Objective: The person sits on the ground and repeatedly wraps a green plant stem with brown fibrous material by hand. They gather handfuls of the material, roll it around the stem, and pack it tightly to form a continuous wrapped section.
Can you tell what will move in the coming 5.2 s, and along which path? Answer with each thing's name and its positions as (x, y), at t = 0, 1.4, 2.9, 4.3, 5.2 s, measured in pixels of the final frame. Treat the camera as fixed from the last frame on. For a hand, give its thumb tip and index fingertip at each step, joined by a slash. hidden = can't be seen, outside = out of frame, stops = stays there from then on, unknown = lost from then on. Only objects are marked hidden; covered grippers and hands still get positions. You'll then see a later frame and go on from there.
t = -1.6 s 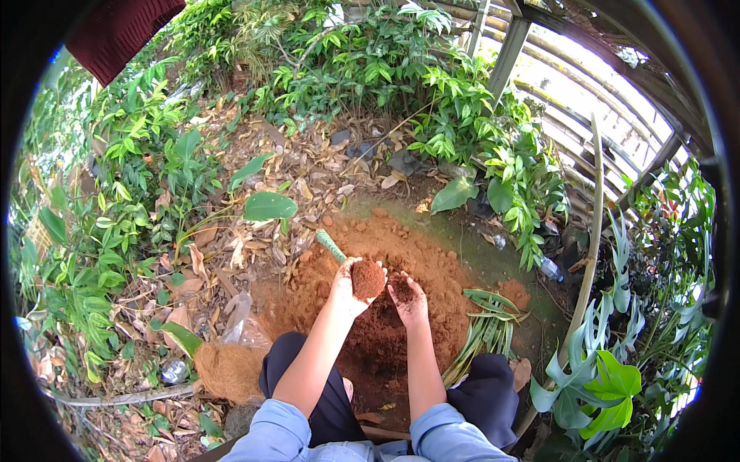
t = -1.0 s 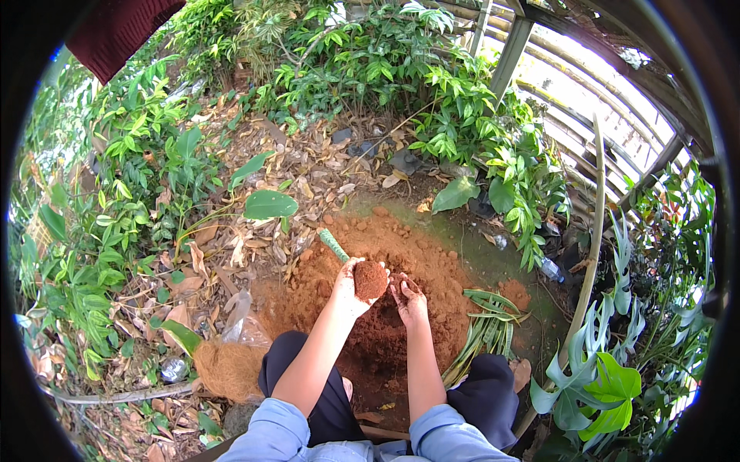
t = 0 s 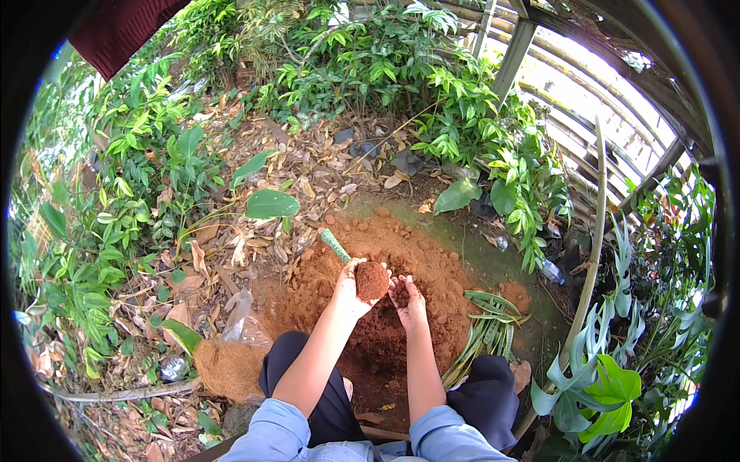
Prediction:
green plant cutting with brown soil ball: (369, 277) (371, 279) (363, 288) (390, 296) (402, 300)
handful of brown soil: (400, 292) (401, 290) (407, 279) (444, 294) (445, 295)
left hand: (358, 258)/(368, 261) (363, 259)/(370, 262) (353, 270)/(362, 272) (381, 276)/(400, 280) (392, 277)/(414, 284)
right hand: (407, 280)/(401, 277) (407, 283)/(404, 276) (400, 285)/(406, 267) (445, 294)/(448, 280) (458, 289)/(452, 276)

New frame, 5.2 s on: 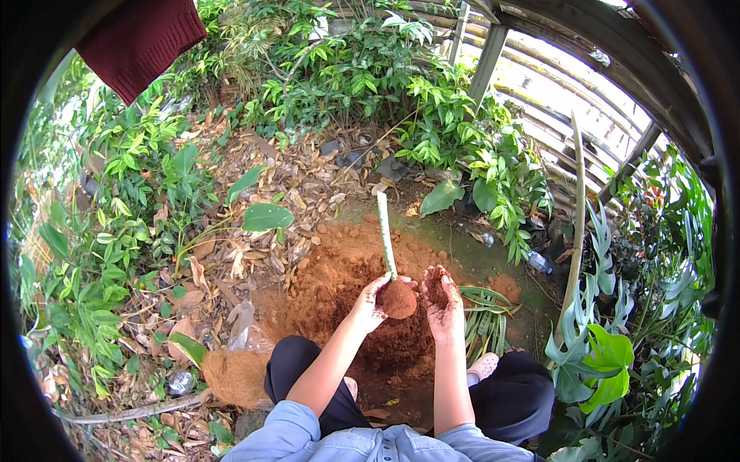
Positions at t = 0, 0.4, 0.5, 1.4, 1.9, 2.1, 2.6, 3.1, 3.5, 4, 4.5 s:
green plant cutting with brown soil ball: (397, 296) (397, 302) (396, 303) (390, 301) (380, 298) (378, 297) (384, 292) (385, 297) (380, 300) (376, 297) (384, 288)
left hand: (386, 276)/(406, 281) (392, 281)/(411, 283) (391, 283)/(406, 282) (381, 284)/(392, 283) (377, 276)/(397, 275) (376, 275)/(398, 274) (378, 274)/(393, 271) (380, 269)/(393, 276) (372, 271)/(390, 281) (352, 272)/(375, 276) (370, 262)/(399, 263)
right hand: (447, 280)/(441, 270) (456, 270)/(435, 261) (452, 270)/(430, 261) (401, 285)/(387, 286) (384, 285)/(377, 283) (383, 287)/(372, 282) (393, 288)/(388, 259) (383, 299)/(386, 282) (376, 301)/(378, 286) (360, 301)/(369, 284) (381, 306)/(389, 268)

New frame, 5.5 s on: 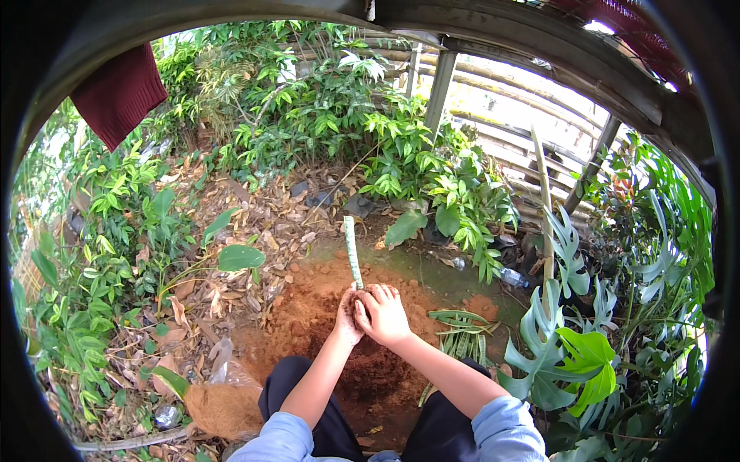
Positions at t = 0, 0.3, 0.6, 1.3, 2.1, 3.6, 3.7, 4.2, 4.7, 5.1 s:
left hand: (349, 286)/(364, 287) (354, 294)/(364, 291) (352, 292)/(366, 287) (350, 292)/(365, 293) (352, 294)/(366, 298) (342, 290)/(361, 277) (338, 287)/(356, 274) (335, 278)/(358, 280) (348, 285)/(363, 282) (337, 295)/(353, 288)
right hand: (358, 308)/(361, 292) (359, 306)/(364, 289) (355, 311)/(360, 292) (348, 322)/(347, 307) (350, 325)/(347, 307) (334, 322)/(338, 286) (338, 322)/(345, 278) (364, 323)/(364, 276) (350, 318)/(363, 278) (353, 315)/(357, 306)

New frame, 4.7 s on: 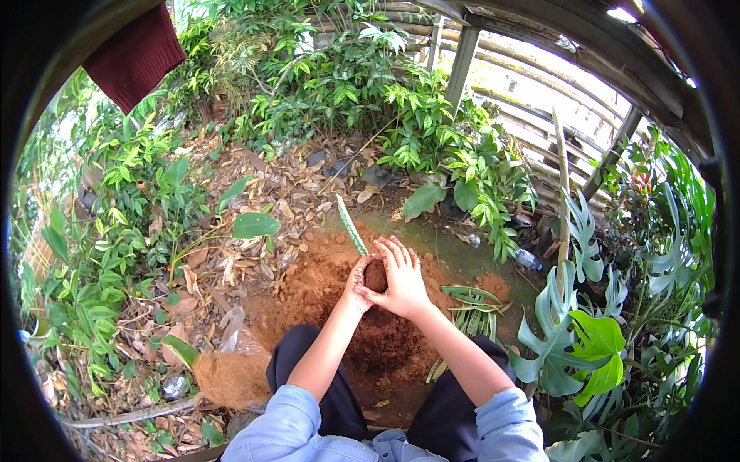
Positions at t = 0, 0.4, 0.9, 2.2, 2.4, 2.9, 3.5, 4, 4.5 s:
green plant cutting with brown soil ball: (375, 274) (375, 283) (369, 278) (376, 272) (371, 275) (373, 283) (377, 282) (380, 285) (376, 289)
left hand: (364, 254)/(380, 251) (352, 264)/(369, 256) (349, 259)/(375, 254) (360, 248)/(397, 249) (360, 254)/(384, 253) (367, 262)/(375, 268) (360, 262)/(382, 256) (357, 251)/(389, 256) (356, 252)/(365, 254)
right hand: (365, 286)/(380, 246) (368, 284)/(372, 275) (354, 289)/(358, 265) (366, 278)/(372, 265) (360, 281)/(371, 260) (362, 296)/(361, 281) (367, 292)/(368, 273) (399, 255)/(393, 241) (386, 267)/(378, 250)

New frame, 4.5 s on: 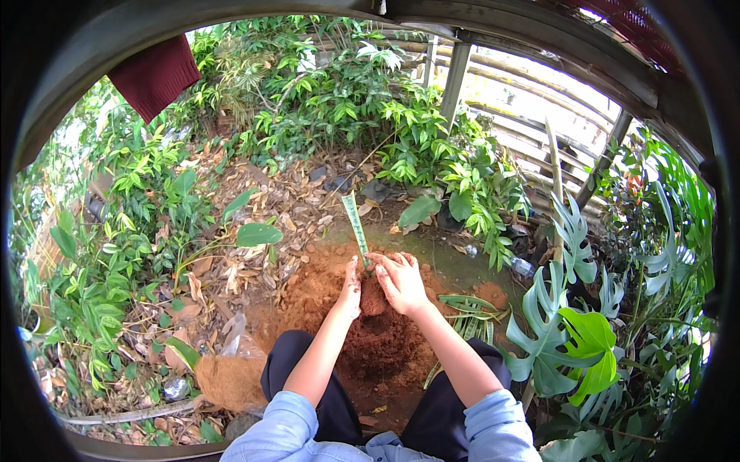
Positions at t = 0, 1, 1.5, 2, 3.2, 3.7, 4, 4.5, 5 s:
green plant cutting with brown soil ball: (371, 292) (384, 290) (356, 276) (360, 281) (370, 280) (382, 283) (366, 270) (352, 291) (341, 296)
handful of brown soil: hidden hidden hidden hidden hidden (405, 299) (400, 300) (388, 307) (385, 306)
left hand: (352, 258)/(362, 262) (370, 255)/(375, 255) (345, 257)/(359, 262) (348, 265)/(364, 266) (353, 262)/(373, 261) (366, 256)/(391, 258) (356, 242)/(379, 252) (347, 264)/(354, 273) (337, 275)/(346, 279)
right hand: (379, 269)/(371, 255) (388, 268)/(390, 249) (409, 298)/(417, 301) (373, 334)/(370, 333) (377, 302)/(381, 303) (408, 284)/(405, 285) (402, 286)/(399, 287) (400, 293)/(394, 299) (394, 298)/(388, 297)

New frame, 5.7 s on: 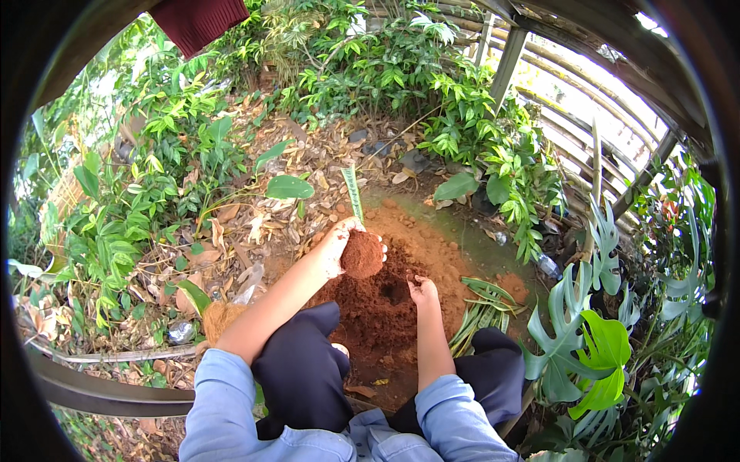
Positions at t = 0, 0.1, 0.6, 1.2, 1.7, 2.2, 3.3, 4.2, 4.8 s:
green plant cutting with brown soil ball: (362, 251) (358, 246) (371, 233) (374, 242) (395, 246) (394, 248) (380, 244) (386, 246) (388, 245)
handful of brown soil: (415, 281) (417, 281) (428, 266) (418, 265) (426, 256) (435, 245) (444, 233) (440, 232) hidden
left hand: (360, 226)/(374, 237) (355, 219)/(371, 229) (366, 198)/(369, 212) (370, 217)/(382, 226) (391, 218)/(393, 224) (390, 222)/(397, 230) (378, 217)/(388, 226) (384, 219)/(390, 227) (386, 220)/(390, 225)
right hand: (416, 273)/(418, 272) (421, 272)/(421, 271) (434, 258)/(432, 256) (428, 259)/(423, 254) (422, 228)/(414, 239) (430, 224)/(430, 227) (445, 215)/(434, 218) (441, 217)/(431, 221) (443, 211)/(439, 226)

